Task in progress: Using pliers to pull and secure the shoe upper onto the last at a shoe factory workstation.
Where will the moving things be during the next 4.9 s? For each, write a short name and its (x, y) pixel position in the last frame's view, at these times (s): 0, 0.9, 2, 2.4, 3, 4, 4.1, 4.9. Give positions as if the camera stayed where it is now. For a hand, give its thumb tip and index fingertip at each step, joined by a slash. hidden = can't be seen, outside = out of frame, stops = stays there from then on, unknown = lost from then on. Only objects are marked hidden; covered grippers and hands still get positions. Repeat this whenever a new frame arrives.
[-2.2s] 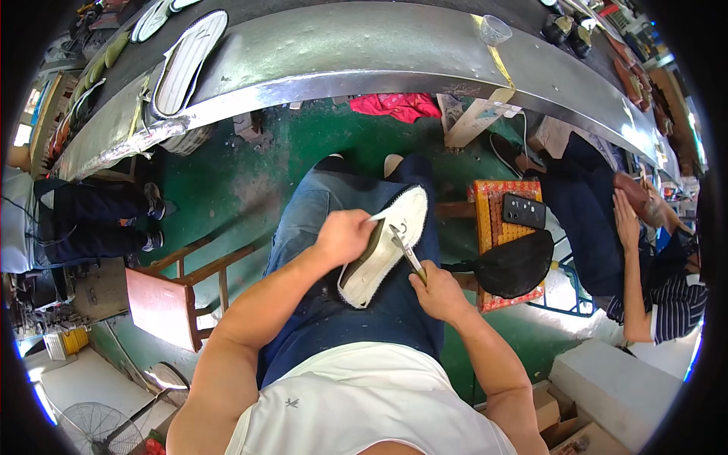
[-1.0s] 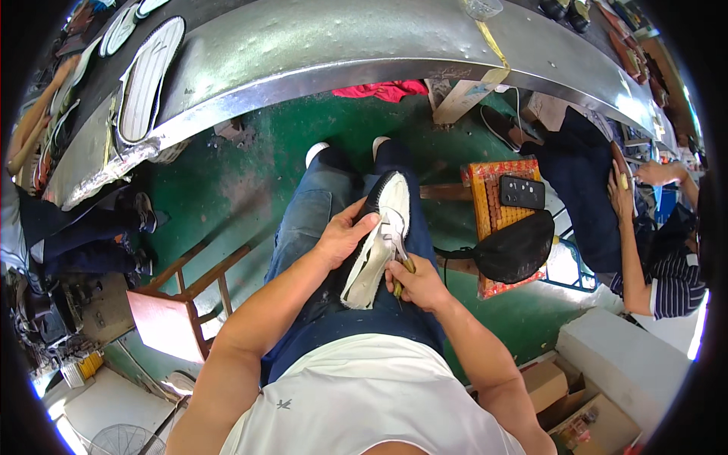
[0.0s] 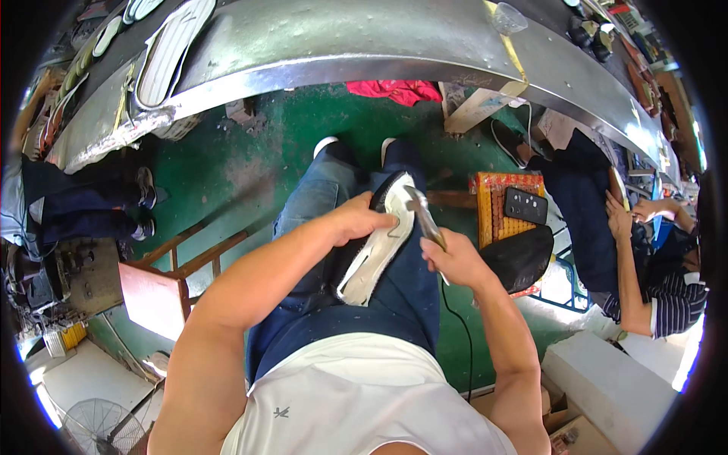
metal lasting pliers: (428, 224) (394, 263) (382, 287) (396, 290) (412, 223) (409, 271) stops
black moccasin shoe on last, marked 2: (377, 240) (377, 240) (382, 250) (385, 249) (380, 240) (318, 61) (317, 61) outside
left hand: (398, 222)/(384, 207) (397, 224)/(383, 206) (381, 260)/(367, 210) (368, 282)/(354, 233) (366, 278)/(351, 223) (295, 67)/(353, 64) (293, 66)/(351, 60) (307, 24)/(357, 31)
right hand: (426, 245)/(432, 257) (406, 284)/(412, 272) (406, 318)/(410, 313) (414, 324)/(416, 326) (418, 230)/(417, 244) (388, 187)/(394, 155) (372, 146)/(377, 106) (400, 79)/(401, 63)

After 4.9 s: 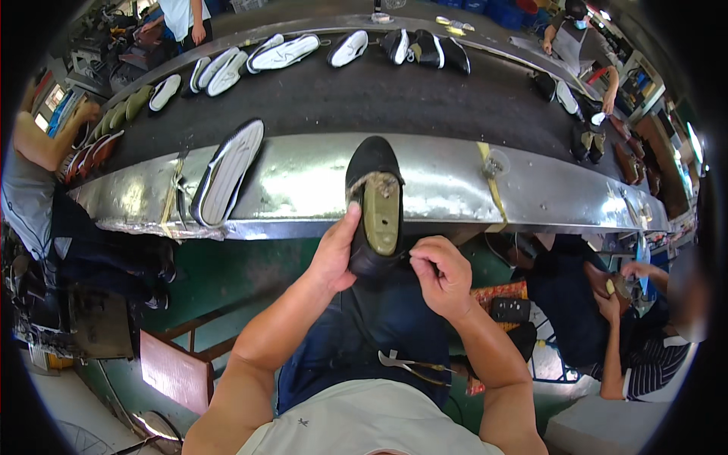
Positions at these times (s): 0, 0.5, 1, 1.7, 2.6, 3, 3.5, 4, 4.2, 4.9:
metal lasting pliers: (409, 366) (409, 366) (407, 366) (437, 278) (404, 340) (394, 318) (409, 393) hidden hidden hidden
black moccasin shoe on last, marked 2: (375, 208) (420, 86) (470, 127) stops
black laced shoe on last, white underside: (229, 173) (229, 173) (234, 174) (386, 346) (357, 353) (358, 343) (374, 332) (394, 369) (393, 372) (404, 350)
left hand: (348, 204)/(381, 205) (435, 123)/(420, 95) (268, 116)/(242, 111) (336, 368)/(330, 335) (354, 343)/(349, 307) (351, 319)/(349, 294) (368, 349)/(355, 308) (383, 362)/(400, 347) (379, 360)/(399, 357) (397, 373)/(414, 359)
right hand: (411, 258)/(413, 251) (437, 273)/(438, 266) (426, 364)/(429, 355) (451, 314)/(425, 313) (388, 385)/(385, 374) (379, 353)/(384, 348) (413, 380)/(406, 375) (410, 355)/(388, 362) (408, 360)/(390, 368) (399, 387)/(412, 372)

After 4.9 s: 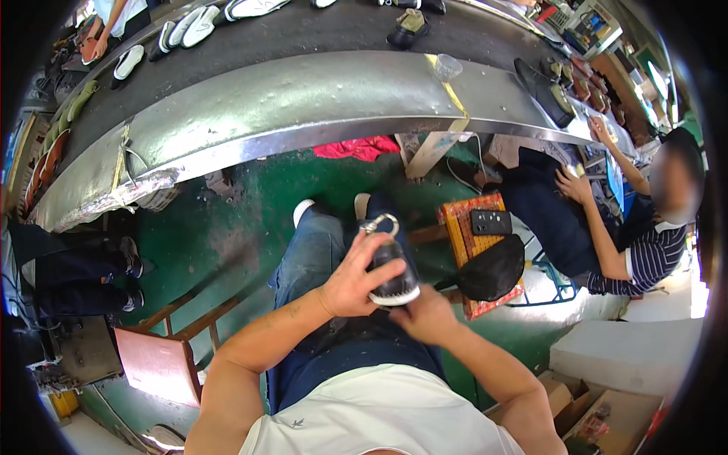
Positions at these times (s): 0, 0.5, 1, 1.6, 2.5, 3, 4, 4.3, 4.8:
metal lasting pliers: hidden (393, 300) (374, 295) (338, 253) (366, 242) (421, 281) (401, 250) (390, 270) (433, 275)
black laced shoe on last, white underside: (388, 264) (319, 276) (325, 282) (322, 275) (332, 274) (376, 278) (374, 275) (375, 275) (362, 262)
left hand: (386, 293)/(401, 264) (308, 251)/(286, 207) (306, 242)/(303, 220) (305, 245)/(302, 221) (317, 279)/(303, 261) (365, 304)/(349, 258) (368, 287)/(373, 259) (363, 302)/(350, 269) (355, 281)/(344, 224)
right hand: (393, 315)/(402, 295) (407, 325)/(417, 301) (378, 315)/(373, 317) (345, 274)/(357, 270) (353, 277)/(370, 264) (422, 304)/(427, 301) (407, 272)/(412, 269) (398, 280)/(406, 279) (429, 298)/(425, 295)

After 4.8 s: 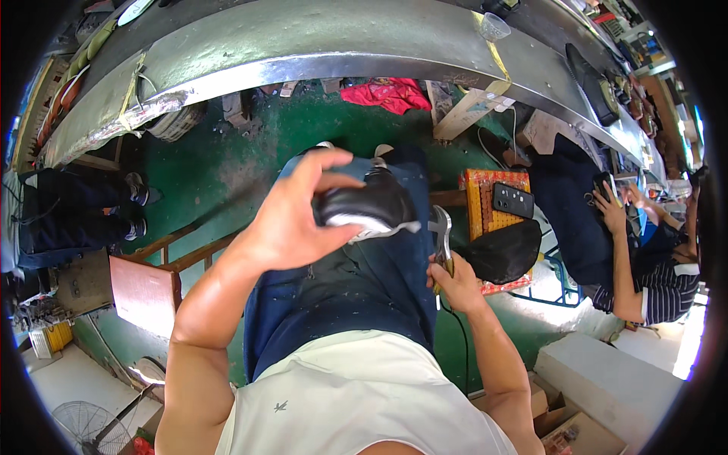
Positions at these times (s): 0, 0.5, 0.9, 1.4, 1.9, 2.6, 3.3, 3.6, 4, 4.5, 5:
metal lasting pliers: (442, 242) (401, 258) (385, 245) (398, 226) (411, 246) (400, 239) (389, 288) (401, 254) (547, 81) (549, 75) (555, 87)
black laced shoe on last, white underside: (366, 208) (379, 233) (372, 233) (374, 231) (374, 231) (376, 237) (386, 237) (389, 231) (412, 40) outside outside
left hand: (355, 229)/(353, 161) (357, 244)/(351, 241) (349, 225)/(356, 214) (366, 232)/(358, 204) (367, 233)/(381, 207) (370, 239)/(356, 205) (367, 266)/(358, 226) (371, 272)/(358, 224) (379, 46)/(369, 27) outside outside
right hand: (433, 266)/(429, 262) (413, 281)/(409, 256) (398, 270)/(406, 262) (403, 253)/(408, 247) (413, 254)/(405, 265) (405, 260)/(414, 266) (402, 304)/(410, 302) (409, 272)/(414, 269) (545, 100)/(554, 96) (552, 86)/(562, 85) (556, 95)/(565, 92)

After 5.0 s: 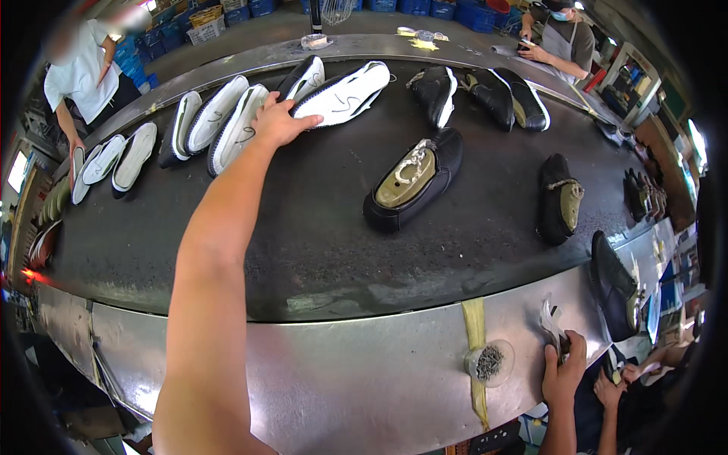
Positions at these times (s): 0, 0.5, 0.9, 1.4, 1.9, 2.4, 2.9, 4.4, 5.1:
metal lasting pliers: (554, 330) (546, 325) (538, 327) (533, 312) outside outside outside outside outside
black shoe, white underside marked 5: (340, 97) (343, 97) (339, 88) (172, 350) (182, 391) outside outside outside outside
black shoe, white underside marked 5: (301, 80) (299, 83) (303, 121) (153, 270) (137, 331) stops
left hand: (317, 120)/(288, 102) (327, 110)/(297, 114) (313, 86)/(293, 107) (133, 366)/(126, 328) (212, 379)/(182, 317) outside outside outside outside
right hand: (552, 349)/(567, 333) (542, 349)/(561, 333) (536, 350)/(555, 334) (534, 334)/(554, 317) outside outside outside outside outside

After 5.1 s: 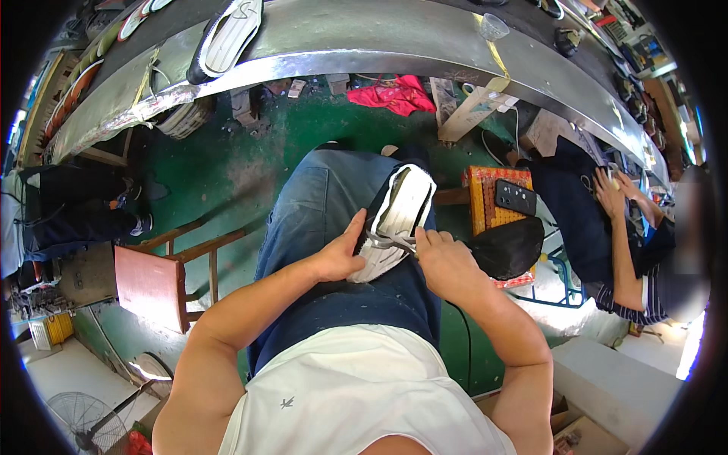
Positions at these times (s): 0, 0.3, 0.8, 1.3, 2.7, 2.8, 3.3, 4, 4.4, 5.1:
metal lasting pliers: (397, 242) (389, 247) (412, 221) (405, 206) (408, 230) (401, 224) (403, 207) (406, 231) (412, 192) (403, 212)
left hand: (368, 254)/(365, 211) (354, 209)/(356, 206) (375, 226)/(385, 199) (376, 237)/(379, 205) (372, 227)/(369, 218) (365, 217)/(365, 205) (377, 216)/(367, 188) (376, 218)/(389, 188) (375, 215)/(388, 191) (382, 219)/(369, 183)
right hand: (419, 258)/(422, 241) (401, 270)/(410, 257) (424, 246)/(430, 241) (412, 220)/(423, 220) (426, 255)/(432, 242) (422, 254)/(432, 245) (416, 234)/(422, 212) (409, 244)/(396, 251) (419, 202)/(416, 217) (409, 236)/(418, 243)

